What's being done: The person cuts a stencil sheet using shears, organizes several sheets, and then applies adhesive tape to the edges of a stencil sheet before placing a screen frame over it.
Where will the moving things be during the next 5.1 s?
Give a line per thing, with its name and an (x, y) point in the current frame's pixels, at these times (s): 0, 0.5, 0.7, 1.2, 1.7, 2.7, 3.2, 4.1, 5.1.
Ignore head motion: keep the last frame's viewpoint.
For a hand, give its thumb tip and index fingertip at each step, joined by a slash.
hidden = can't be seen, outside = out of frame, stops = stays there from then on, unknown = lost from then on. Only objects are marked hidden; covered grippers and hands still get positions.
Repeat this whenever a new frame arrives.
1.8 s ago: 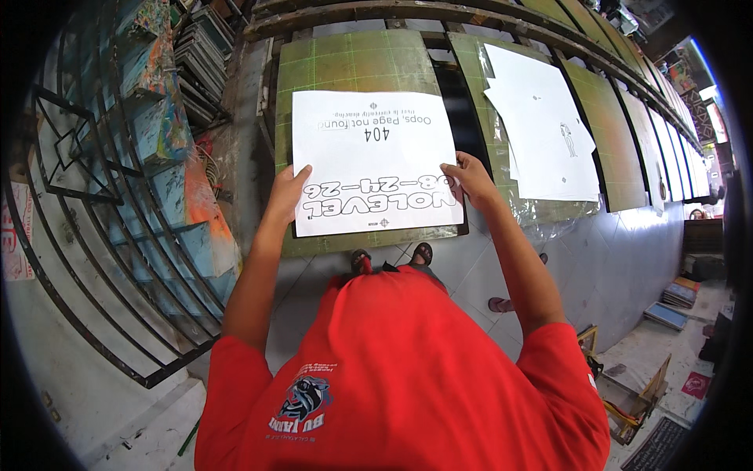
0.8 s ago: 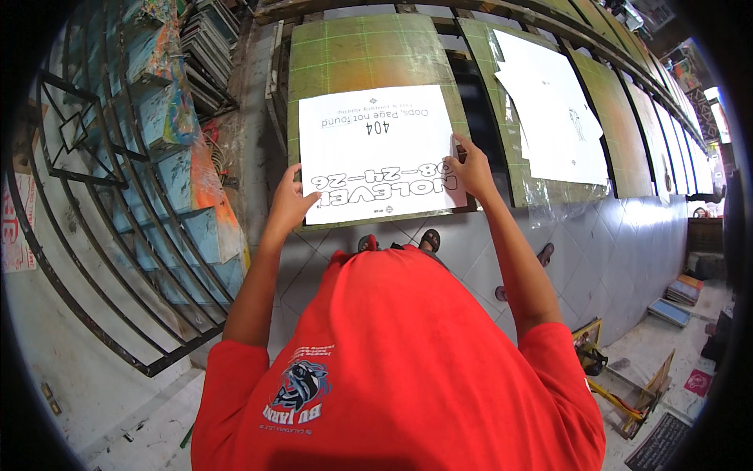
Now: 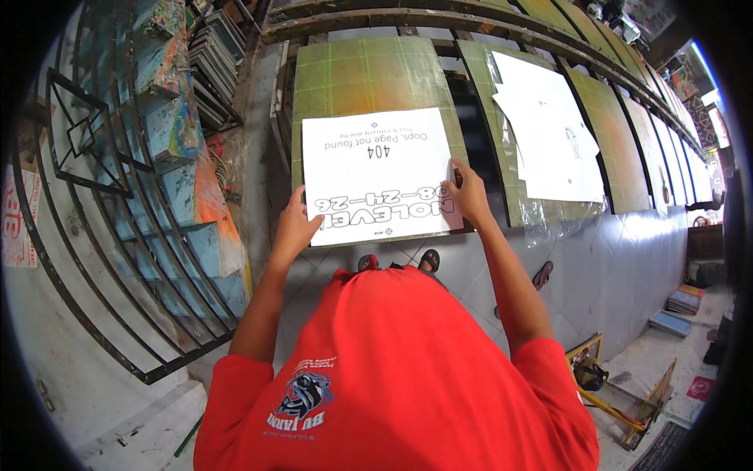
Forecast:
white stencil sheet with 404 and NOLEVEL lettering: (379, 177) (380, 178) (379, 178) (380, 177) (385, 162) stops
left hand: (321, 217)/(303, 186) (321, 216)/(304, 185) (321, 216)/(304, 186) (321, 214)/(298, 187) (332, 219)/(313, 190) (319, 383)/(322, 387) (273, 336)/(275, 336) (194, 282)/(200, 286) (170, 215)/(176, 221)
right hand: (446, 185)/(454, 162) (450, 183)/(456, 159) (449, 184)/(456, 161) (456, 192)/(471, 169) (579, 186)/(589, 186) (404, 216)/(400, 206) (261, 307)/(255, 299) (234, 148)/(241, 138) (218, 106)/(225, 103)

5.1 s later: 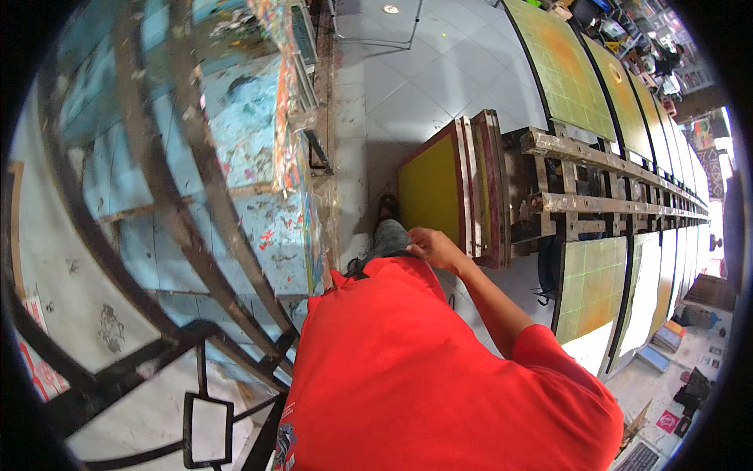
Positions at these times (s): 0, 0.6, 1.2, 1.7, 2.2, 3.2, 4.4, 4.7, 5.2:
roll of clear yellowish tape: hidden (613, 69) (613, 69) (613, 69) (613, 81) outside (391, 158) (394, 375) (486, 466)
left hand: (301, 353)/(304, 352) (295, 194)/(307, 196) (426, 61)/(424, 62) (418, 20)/(415, 23) (433, 1)/(429, 3) (514, 3)/(509, 10) (403, 200)/(391, 200) (405, 372)/(394, 377) (472, 455)/(470, 466)
right hand: (409, 248)/(410, 236) (436, 164)/(436, 159) (481, 78)/(481, 77) (576, 53)/(579, 60) (601, 77)/(608, 82) (506, 2)/(506, 7) (367, 161)/(350, 174) (364, 343)/(347, 364) (467, 453)/(469, 459)

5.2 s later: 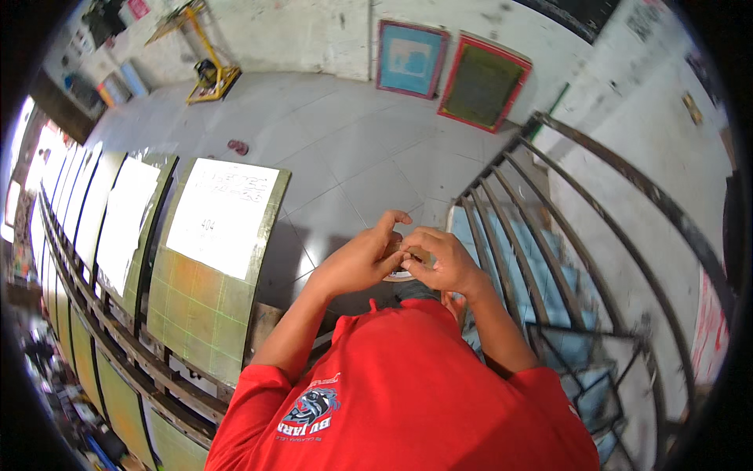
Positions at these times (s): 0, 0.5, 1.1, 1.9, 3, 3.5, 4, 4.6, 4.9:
roll of clear yellowish tape: (400, 261) (326, 83) (270, 37) (233, 30) (173, 114) (155, 124) (139, 117) (135, 98) (139, 57)
left hand: (402, 252)/(406, 223) (331, 101)/(334, 103) (278, 52)/(277, 53) (240, 43)/(238, 47) (184, 114)/(180, 123) (159, 126)/(160, 132) (137, 122)/(140, 126) (143, 92)/(141, 95) (148, 45)/(150, 45)
right hand: (409, 261)/(408, 246) (346, 93)/(340, 86) (290, 46)/(287, 39) (239, 35)/(232, 34) (174, 112)/(173, 112) (154, 129)/(152, 129) (130, 132)/(127, 132) (123, 97)/(119, 97) (131, 41)/(130, 42)

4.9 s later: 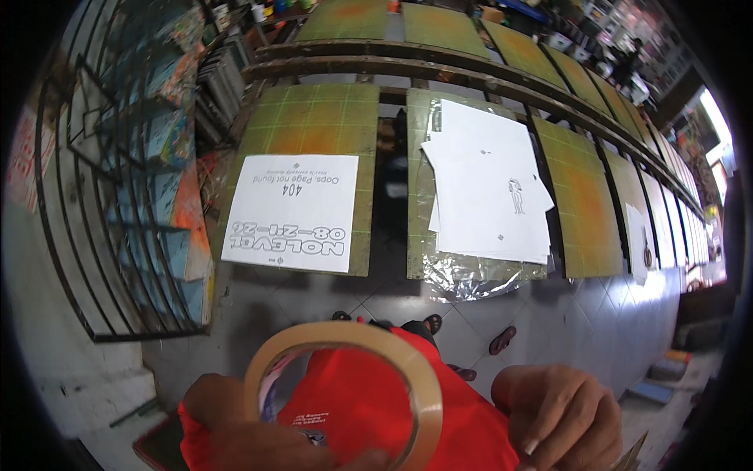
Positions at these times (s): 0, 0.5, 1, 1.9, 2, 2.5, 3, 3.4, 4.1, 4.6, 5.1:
roll of clear yellowish tape: (344, 403) (389, 385) (416, 249) (425, 256) stops
strip of clear tape: hidden hidden (519, 417) (427, 332) (411, 335) (355, 306) (334, 233) (349, 232) (380, 200) (376, 191) (380, 190)
left hand: (382, 469)/(362, 461) outside (418, 282)/(425, 276) (423, 314)/(432, 319) (404, 326)/(413, 327) (343, 297)/(345, 293) (330, 243)/(331, 229) (341, 241)/(341, 229) (339, 252)/(330, 213) (331, 241)/(329, 207) (328, 278)/(345, 214)
right hand: outside outside (547, 410)/(570, 413) (432, 345)/(441, 348) (414, 343)/(421, 345) (381, 314)/(376, 309) (388, 228)/(377, 222) (358, 236)/(360, 238) (384, 200)/(369, 212) (378, 194)/(363, 212) (383, 192)/(360, 211)

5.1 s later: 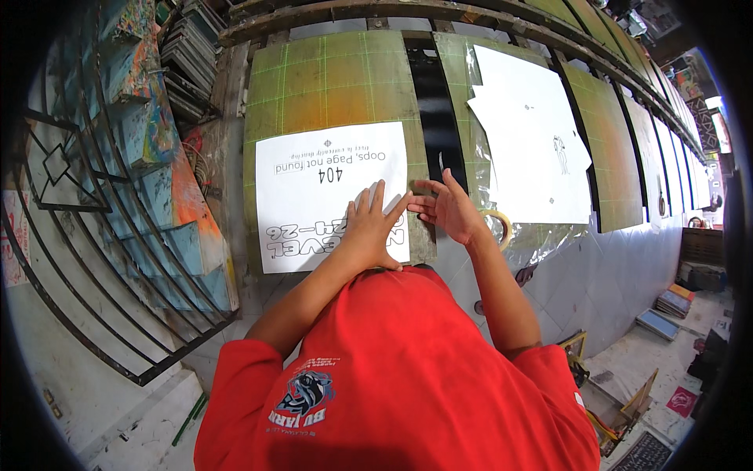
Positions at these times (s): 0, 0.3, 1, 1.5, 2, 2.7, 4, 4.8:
strip of clear tape: (441, 162) (440, 163) (428, 180) (414, 181) (411, 181) (410, 186) hidden hidden
left hand: (395, 266)/(406, 195) (389, 261)/(407, 198) (389, 254)/(396, 192) (391, 256)/(400, 193) (394, 258)/(401, 195) (407, 226)/(403, 190) (473, 257)/(485, 242) (466, 238)/(476, 231)
right hand: (448, 168)/(416, 185) (449, 168)/(421, 181) (432, 180)/(430, 180) (421, 181)/(421, 180) (419, 181)/(419, 179) (418, 183)/(419, 180) (511, 263)/(517, 257) (522, 232)/(521, 211)

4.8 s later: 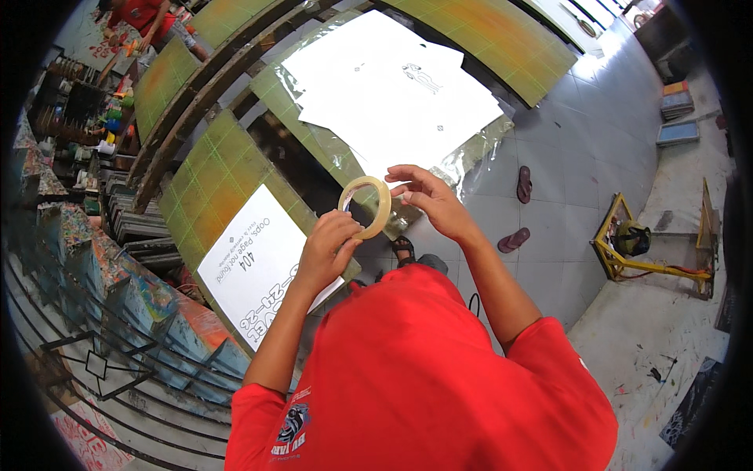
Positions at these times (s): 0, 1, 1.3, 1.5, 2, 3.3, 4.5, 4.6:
roll of clear yellowish tape: (365, 207) (318, 248) (310, 262) (300, 283) (303, 389) (306, 438) stops
left hand: (357, 241)/(359, 229) (319, 280)/(323, 272) (326, 290)/(324, 281) (326, 303)/(321, 295) (335, 385)/(325, 385) (339, 426)/(324, 428) (328, 430)/(317, 429) (327, 430)/(317, 429)
right hand: (406, 194)/(392, 175) (338, 249)/(329, 218) (327, 262)/(323, 229) (324, 290)/(316, 255) (326, 387)/(317, 363) (324, 420)/(315, 420) (323, 418)/(324, 411) (323, 418)/(325, 411)

